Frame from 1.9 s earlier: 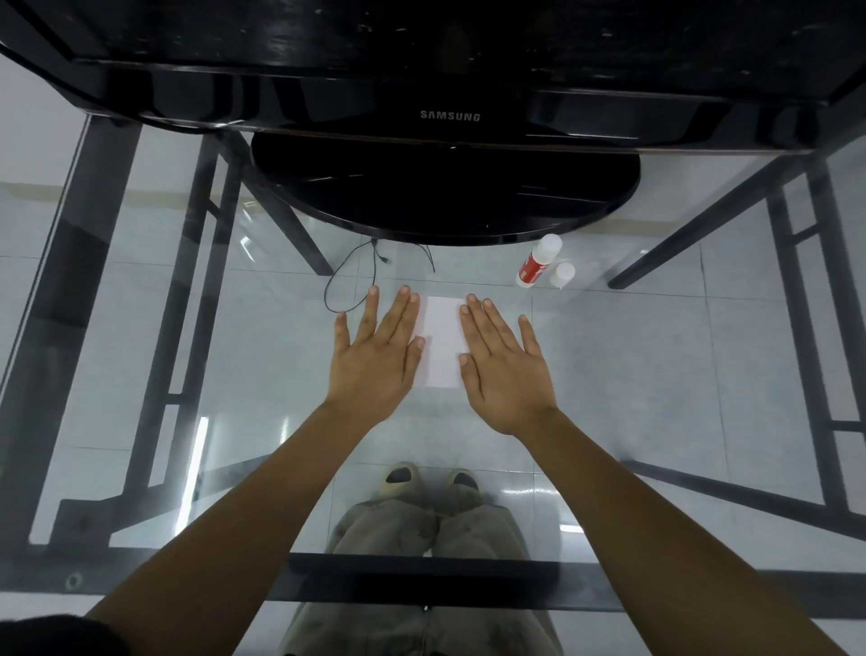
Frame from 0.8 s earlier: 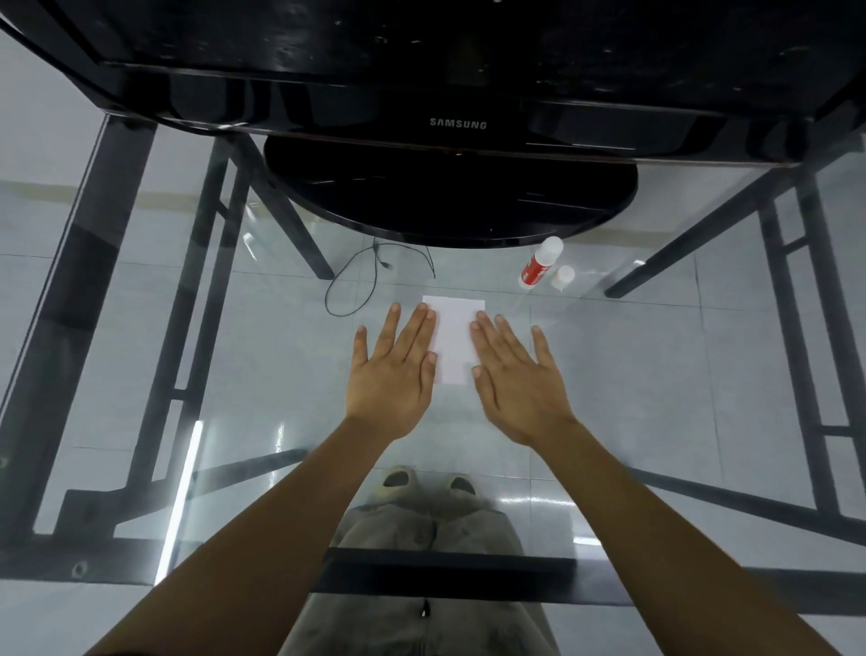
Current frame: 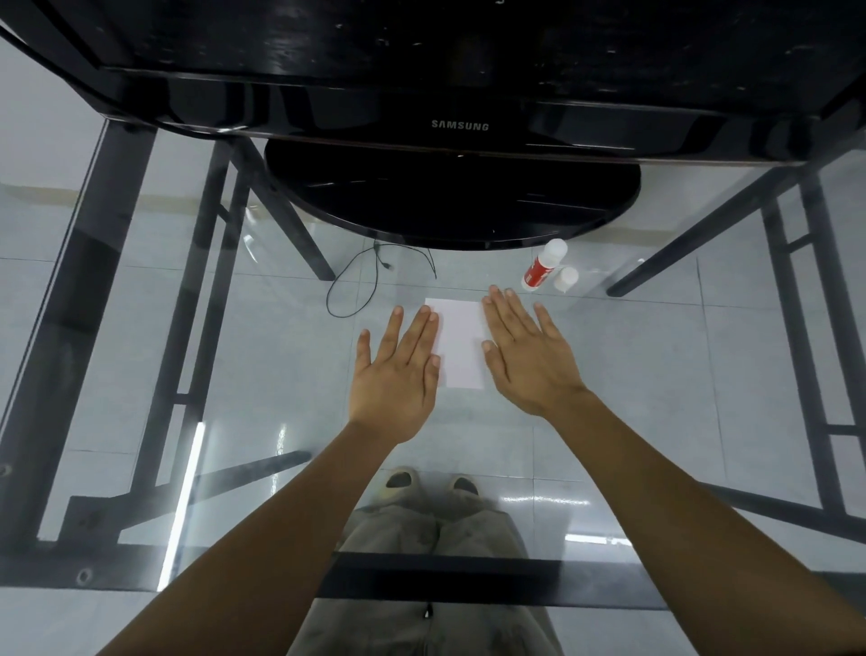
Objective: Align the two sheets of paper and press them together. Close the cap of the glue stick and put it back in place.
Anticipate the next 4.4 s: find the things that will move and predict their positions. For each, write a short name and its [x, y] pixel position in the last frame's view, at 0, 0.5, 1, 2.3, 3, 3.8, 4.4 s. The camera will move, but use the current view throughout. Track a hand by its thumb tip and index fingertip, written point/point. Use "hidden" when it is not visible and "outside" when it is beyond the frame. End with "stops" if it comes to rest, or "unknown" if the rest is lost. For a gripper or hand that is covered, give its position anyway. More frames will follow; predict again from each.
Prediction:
red and white glue stick: [543, 266] [543, 266] [543, 266] [543, 265] [530, 241] [522, 214] [559, 198]
left hand: [432, 356]/[425, 309] [432, 356]/[427, 310] [434, 355]/[427, 310] [553, 288]/[538, 253] [529, 251]/[523, 241] [497, 236]/[498, 220] [477, 221]/[497, 238]
right hand: [481, 344]/[482, 298] [469, 363]/[460, 318] [486, 343]/[489, 297] [538, 372]/[572, 331] [569, 316]/[591, 283] [531, 155]/[511, 158] [600, 128]/[547, 175]

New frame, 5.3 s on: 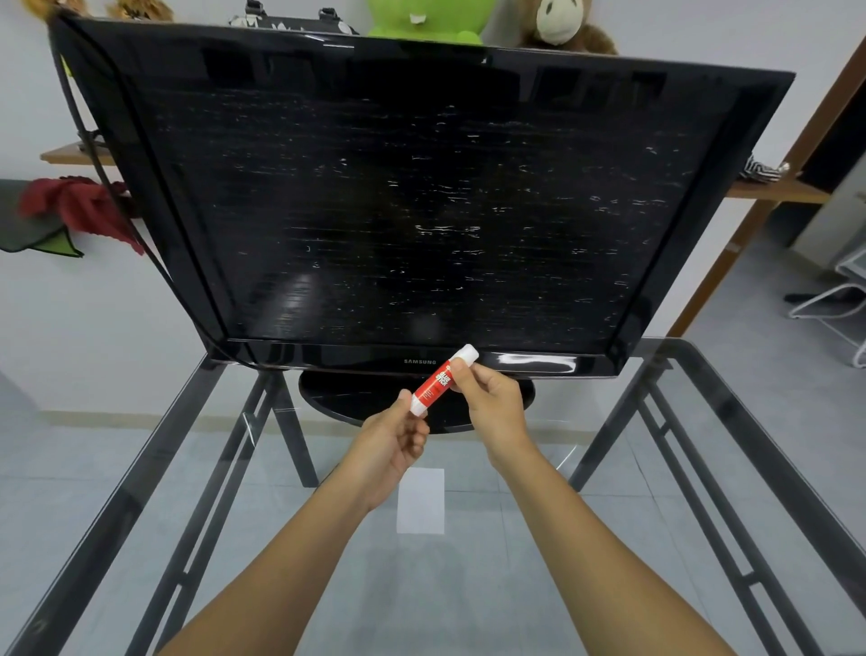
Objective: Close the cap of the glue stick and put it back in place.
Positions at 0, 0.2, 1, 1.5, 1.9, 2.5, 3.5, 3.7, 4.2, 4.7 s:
red and white glue stick: [441, 381] [437, 383] [442, 373] [440, 371] [440, 368] [441, 372] [431, 378] [423, 379] [412, 392] [412, 401]
left hand: [409, 391]/[431, 410] [408, 391]/[429, 423] [411, 378]/[431, 414] [413, 374]/[433, 395] [413, 373]/[435, 404] [419, 378]/[430, 394] [424, 397]/[420, 391] [414, 397]/[410, 393] [406, 409]/[402, 404] [404, 417]/[400, 412]
right hand: [451, 362]/[441, 372] [449, 364]/[440, 374] [458, 355]/[446, 364] [457, 350]/[446, 358] [456, 350]/[448, 355] [454, 351]/[443, 358] [485, 388]/[485, 381] [495, 428]/[498, 404] [501, 459]/[487, 438] [497, 460]/[483, 444]

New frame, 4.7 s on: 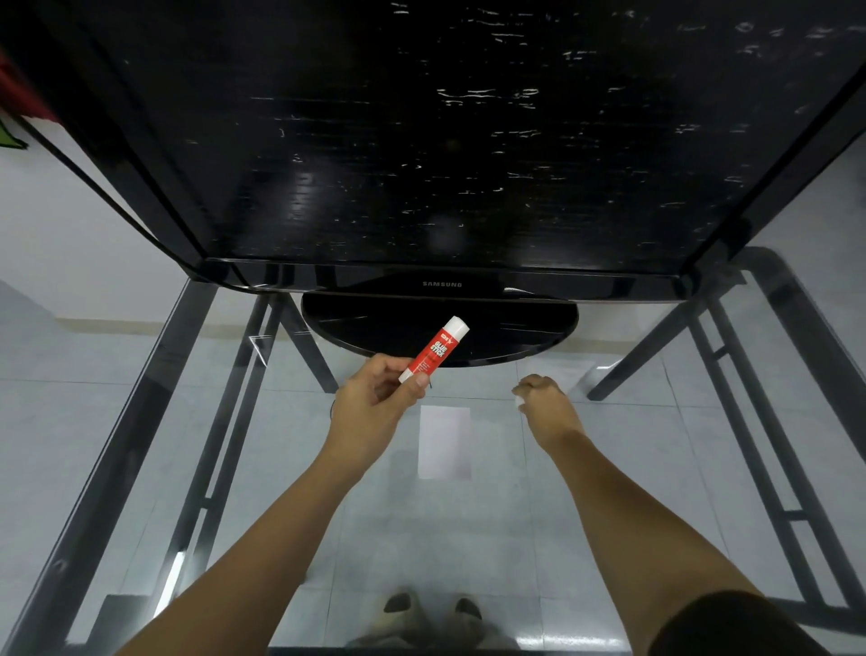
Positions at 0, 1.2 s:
red and white glue stick: [434, 352] [492, 382]
small white glue stick cap: [520, 400] [541, 362]
left hand: [425, 374]/[419, 364] [474, 408]/[476, 383]
right hand: [531, 399]/[515, 380] [542, 363]/[553, 338]

